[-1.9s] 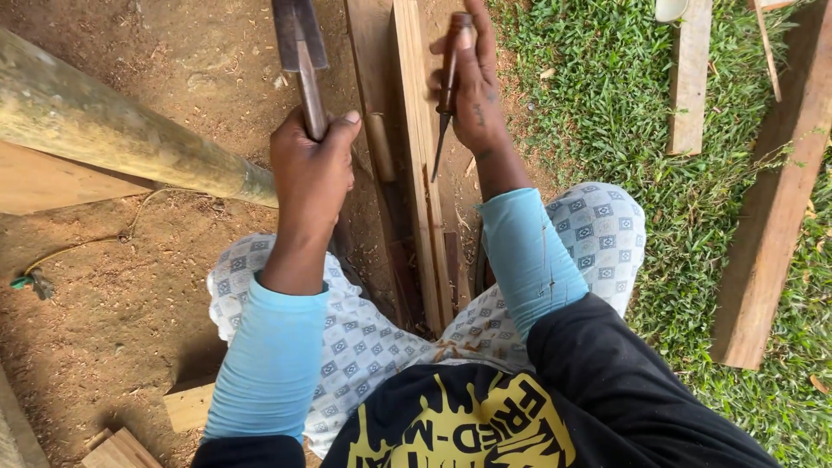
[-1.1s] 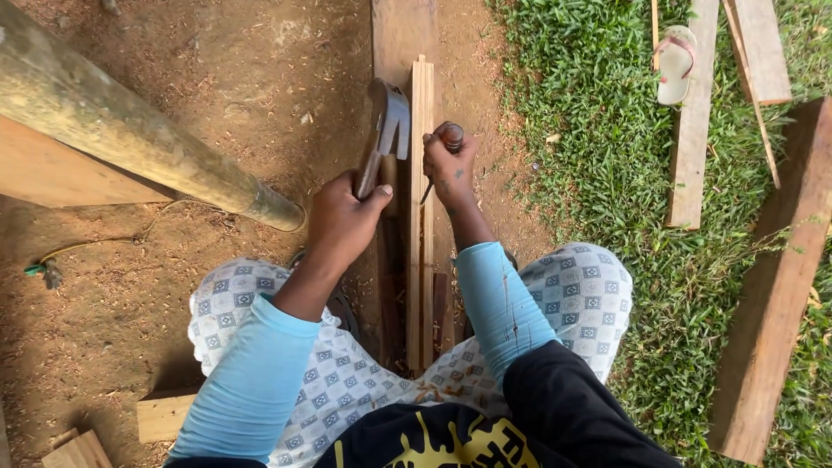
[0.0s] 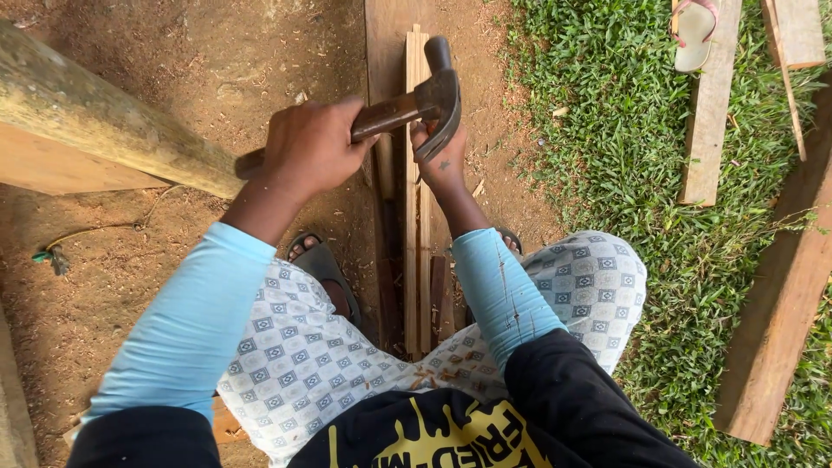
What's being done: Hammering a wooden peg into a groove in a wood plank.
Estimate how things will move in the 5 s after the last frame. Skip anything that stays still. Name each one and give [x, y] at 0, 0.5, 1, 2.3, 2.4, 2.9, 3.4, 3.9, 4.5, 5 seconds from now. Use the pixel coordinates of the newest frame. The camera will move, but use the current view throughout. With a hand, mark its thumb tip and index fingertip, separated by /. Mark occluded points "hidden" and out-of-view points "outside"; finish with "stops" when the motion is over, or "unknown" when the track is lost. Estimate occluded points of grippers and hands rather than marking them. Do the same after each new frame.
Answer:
claw hammer with wooden handle: [373, 121] [376, 132] [366, 121] [369, 115] [381, 89] [380, 80] [384, 76] [387, 132] [368, 155] [374, 159]
narrow chisel with wooden handle: [426, 161] [425, 163] [423, 162] [425, 161] [427, 149] [425, 147] [427, 147] [426, 158] [438, 197] [460, 156]
left hand: [370, 134]/[357, 137] [376, 128]/[369, 126] [347, 131]/[339, 134] [357, 126]/[347, 125] [366, 112]/[358, 108] [369, 100]/[359, 99] [373, 105]/[364, 101] [384, 157]/[377, 154] [361, 179]/[349, 172] [364, 185]/[353, 178]
right hand: [415, 123]/[416, 127] [412, 126]/[419, 137] [412, 129]/[418, 136] [410, 131]/[420, 129] [410, 130]/[418, 134] [406, 127]/[414, 143] [408, 127]/[415, 135] [415, 128]/[419, 133] [430, 183]/[444, 175] [450, 138]/[457, 148]

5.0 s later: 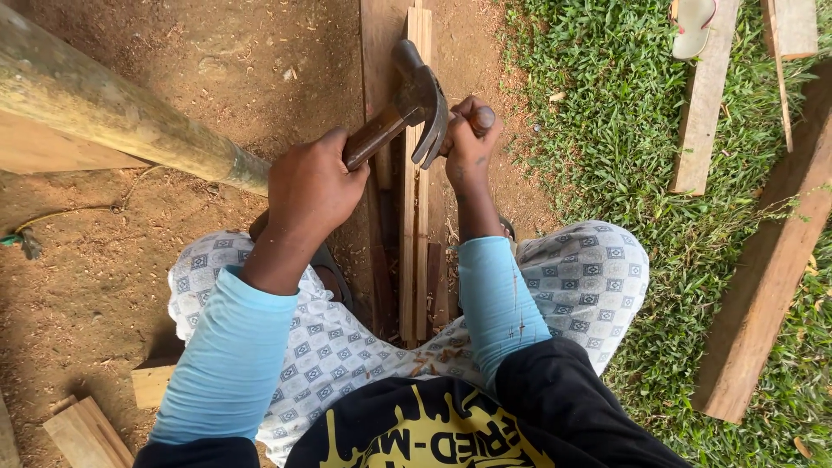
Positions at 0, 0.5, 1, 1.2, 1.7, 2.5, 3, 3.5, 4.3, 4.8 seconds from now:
claw hammer with wooden handle: [374, 135] [378, 140] [380, 143] [380, 146] [382, 150] [394, 102] [400, 80] [400, 68] [382, 126] [378, 137]
narrow chisel with wooden handle: [463, 134] [449, 135] [447, 133] [442, 138] [439, 143] [438, 133] [433, 130] [431, 125] [432, 189] [458, 144]
left hand: [363, 162]/[351, 155] [368, 164]/[354, 157] [370, 166]/[358, 160] [372, 168]/[359, 161] [375, 171]/[359, 167] [383, 118]/[372, 112] [384, 89]/[379, 86] [385, 95]/[377, 89] [375, 153]/[366, 144] [375, 160]/[362, 151]
right hand: [453, 114]/[460, 126] [431, 118]/[453, 102] [430, 116]/[452, 95] [427, 116]/[446, 96] [431, 110]/[440, 98] [417, 116]/[422, 121] [414, 111]/[420, 120] [412, 111]/[418, 116] [408, 182]/[422, 187] [443, 128]/[457, 121]

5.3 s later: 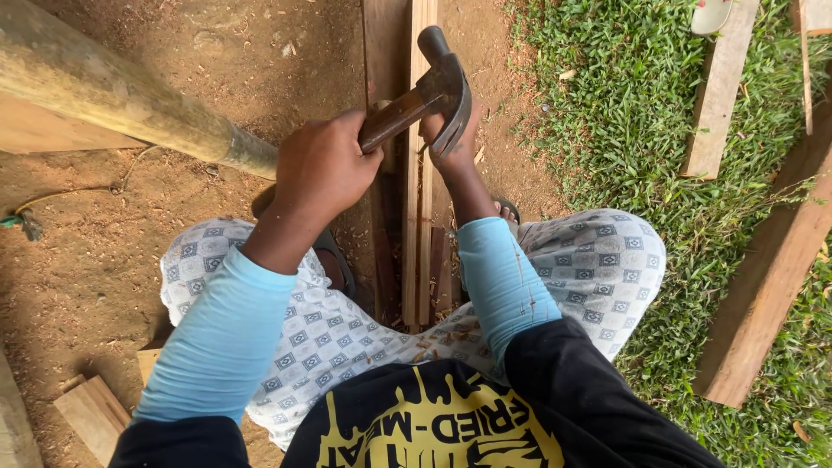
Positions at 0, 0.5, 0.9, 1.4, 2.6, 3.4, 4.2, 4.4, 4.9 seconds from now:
claw hammer with wooden handle: [385, 124] [385, 115] [388, 108] [397, 118] [388, 144] [386, 131] [383, 105] [389, 82] [386, 79]
narrow chisel with wooden handle: [437, 134] [433, 126] [432, 121] [433, 126] [466, 113] [438, 132] [434, 117] [430, 111] [429, 109]
left hand: [374, 145]/[364, 138] [372, 130]/[362, 123] [372, 119]/[364, 117] [389, 137]/[383, 131] [382, 170]/[369, 165] [378, 149]/[365, 150] [375, 105]/[369, 88] [378, 99]/[367, 97] [376, 97]/[362, 98]
right hand: [426, 99]/[427, 102] [406, 102]/[412, 106] [409, 99]/[414, 104] [414, 99]/[420, 103] [454, 100]/[470, 85] [423, 90]/[430, 90] [409, 90]/[415, 99] stops

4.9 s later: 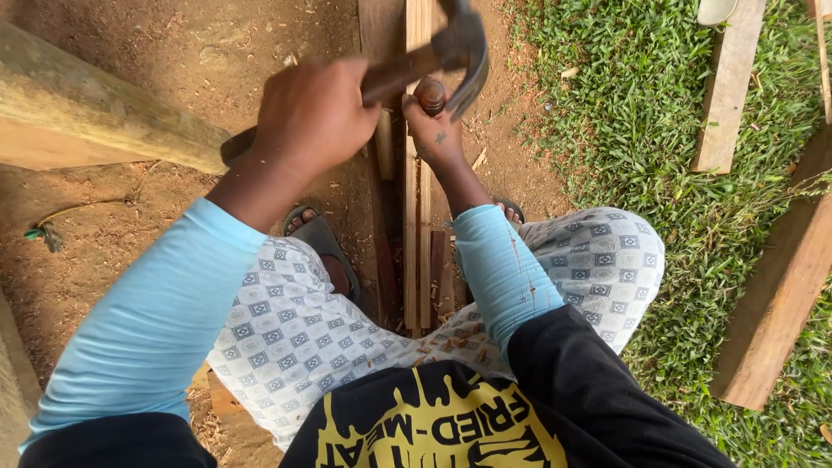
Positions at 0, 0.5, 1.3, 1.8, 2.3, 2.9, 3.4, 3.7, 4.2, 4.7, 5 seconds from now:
claw hammer with wooden handle: [382, 81] [382, 68] [367, 111] [381, 123] [381, 123] [387, 127] [386, 127] [389, 130] [393, 134] [391, 94] [386, 109]
narrow chisel with wooden handle: [428, 109] [425, 100] [450, 125] [471, 140] [464, 103] [461, 102] [460, 102] [452, 108] [449, 110] [441, 105] [440, 107]
left hand: [372, 99]/[359, 100] [371, 107]/[361, 101] [362, 150]/[354, 155] [377, 151]/[366, 148] [373, 152]/[366, 149] [379, 157]/[368, 154] [379, 157]/[370, 154] [381, 156]/[371, 154] [386, 160]/[376, 158] [380, 110]/[365, 116] [377, 126]/[367, 124]
right hand: [406, 96]/[413, 99] [404, 91]/[413, 86] [435, 112]/[452, 114] [460, 117]/[464, 124] [446, 84]/[455, 98] [436, 85]/[447, 99] [434, 86]/[443, 97] [426, 96]/[431, 87] [415, 102]/[428, 97] [417, 95]/[423, 100] [416, 89]/[425, 76]

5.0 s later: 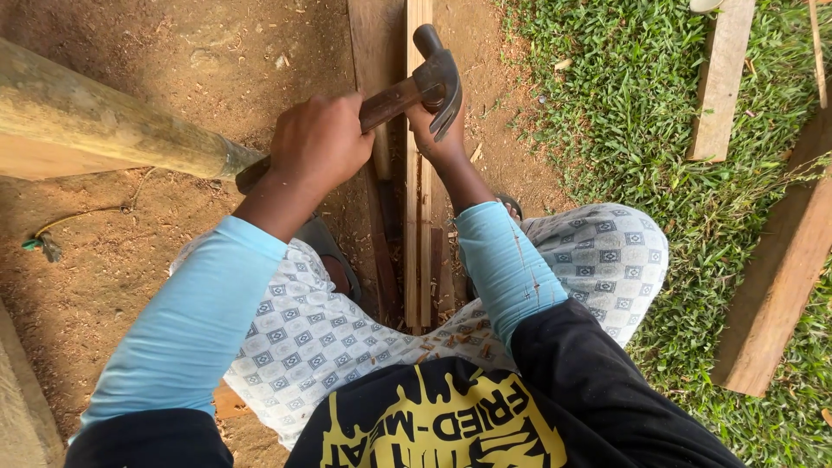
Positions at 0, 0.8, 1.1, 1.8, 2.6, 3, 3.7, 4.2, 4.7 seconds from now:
claw hammer with wooden handle: [376, 109] [392, 54] [379, 105] [376, 106] [387, 127] [377, 128] [379, 137] [380, 140] [381, 106]
narrow chisel with wooden handle: [430, 107] [427, 108] [430, 118] [434, 113] [427, 135] [468, 88] [446, 92] [448, 90] [433, 107]
left hand: [367, 127]/[357, 125] [381, 87]/[368, 86] [372, 117]/[359, 117] [359, 122]/[354, 116] [376, 161]/[368, 155] [367, 159]/[358, 152] [369, 169]/[360, 162] [371, 168]/[360, 164] [374, 113]/[367, 105]
right hand: [406, 89]/[414, 75] [406, 101]/[413, 106] [405, 103]/[409, 107] [411, 95]/[413, 108] [456, 46]/[442, 48] [453, 70]/[458, 80] [421, 80]/[431, 85] [422, 77]/[428, 88] [415, 87]/[415, 92]

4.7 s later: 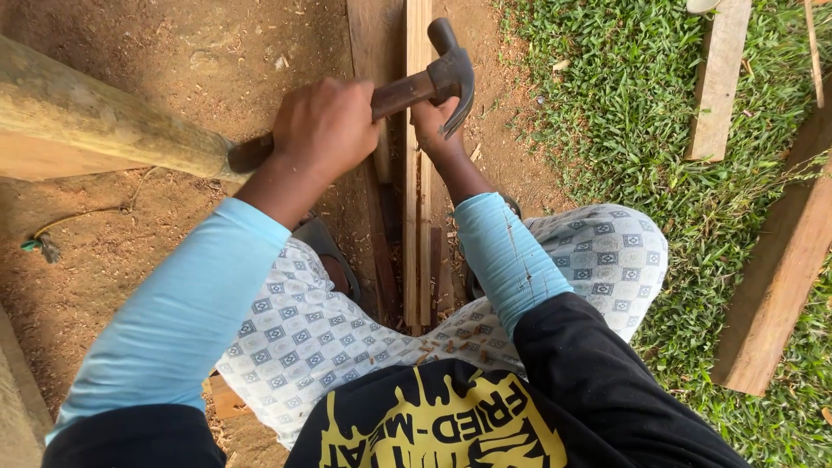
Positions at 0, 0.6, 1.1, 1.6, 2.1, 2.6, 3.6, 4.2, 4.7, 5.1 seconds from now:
claw hammer with wooden handle: [381, 101] [381, 86] [387, 58] [376, 40] [380, 100] [373, 130] [382, 136] [397, 109] [390, 112] [383, 116]
narrow chisel with wooden handle: [433, 105] [431, 105] [429, 104] [426, 97] [434, 104] [451, 100] [450, 93] [440, 111] [435, 111] [432, 115]
left hand: [374, 109]/[367, 100] [367, 102]/[359, 99] [372, 85]/[362, 80] [373, 77]/[356, 72] [368, 114]/[357, 113] [364, 157]/[354, 155] [372, 166]/[363, 159] [391, 121]/[379, 114] [381, 125]/[368, 123] [376, 121]/[363, 120]
right hand: [415, 85]/[415, 90] [408, 90]/[411, 95] [408, 90]/[415, 96] [405, 88]/[415, 98] [409, 90]/[417, 86] [440, 87]/[442, 94] [423, 78]/[438, 91] [419, 92]/[426, 90] [414, 102]/[414, 103] [412, 94]/[413, 96]

